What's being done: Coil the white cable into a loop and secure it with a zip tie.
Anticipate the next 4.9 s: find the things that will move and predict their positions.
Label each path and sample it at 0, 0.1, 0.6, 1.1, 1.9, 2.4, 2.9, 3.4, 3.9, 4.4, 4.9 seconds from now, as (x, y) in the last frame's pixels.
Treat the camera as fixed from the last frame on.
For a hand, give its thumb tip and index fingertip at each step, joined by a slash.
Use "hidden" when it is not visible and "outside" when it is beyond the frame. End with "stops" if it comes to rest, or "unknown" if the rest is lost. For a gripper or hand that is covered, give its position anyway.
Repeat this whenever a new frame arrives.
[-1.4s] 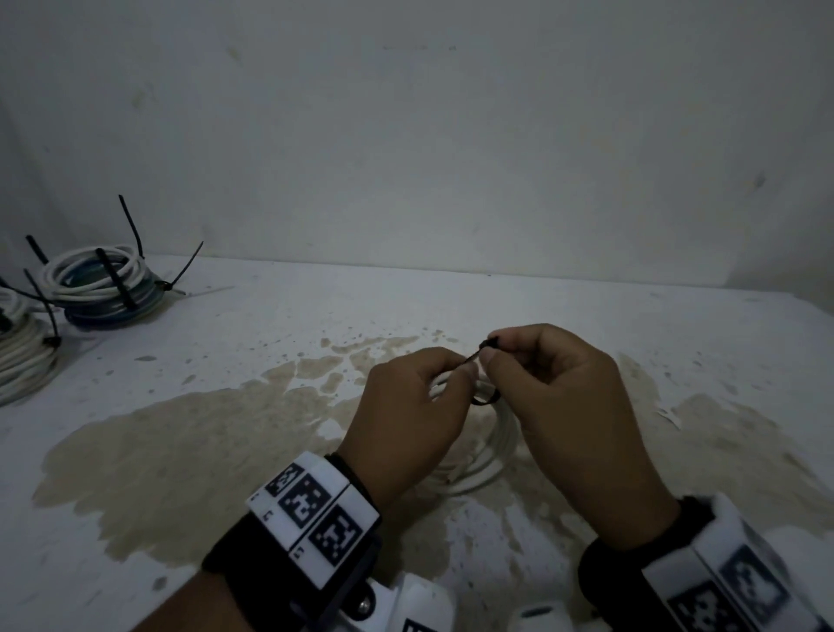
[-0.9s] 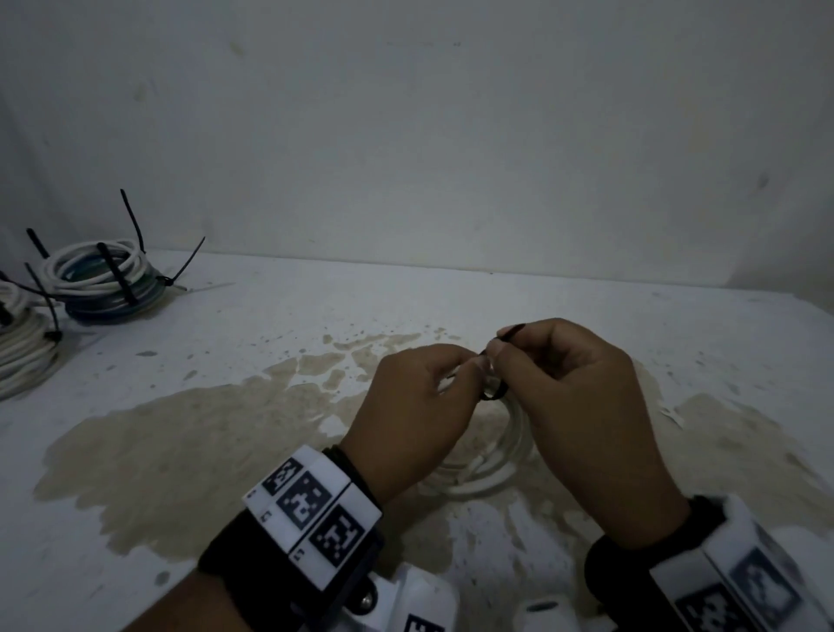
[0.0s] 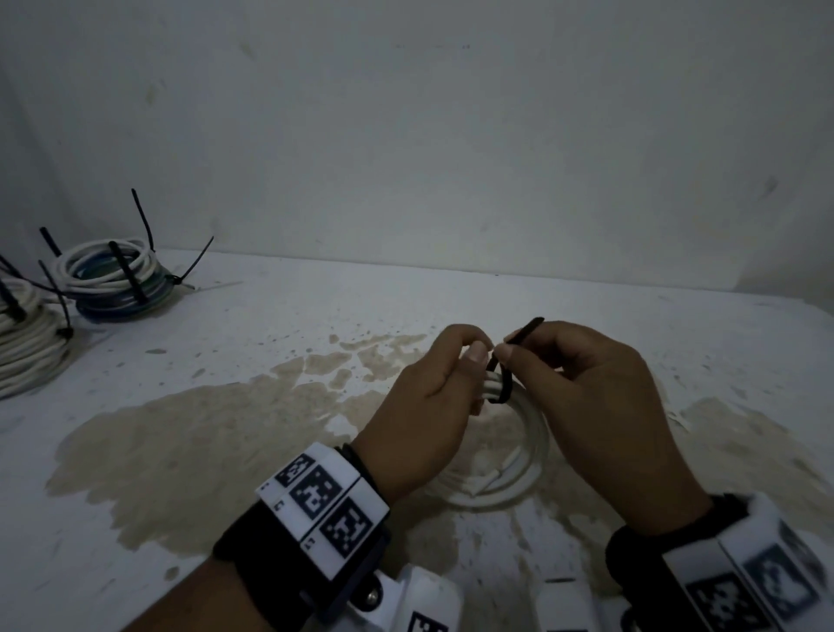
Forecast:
coiled white cable: (493, 443) (496, 444) (495, 430) (494, 441) (403, 379) (72, 340) outside outside outside outside outside
black zip tie: (508, 349) (511, 351) (519, 335) (500, 377) (358, 281) outside outside outside outside outside outside
left hand: (484, 341)/(504, 353) (502, 347)/(510, 342) (498, 360)/(500, 373) (487, 367)/(487, 380) (364, 312)/(372, 311) outside outside outside outside outside outside
right hand: (500, 349)/(500, 365) (500, 352)/(493, 358) (532, 329)/(523, 332) (504, 362)/(494, 365) (411, 367)/(409, 351) (96, 288)/(105, 338) outside/(4, 253) outside outside outside outside

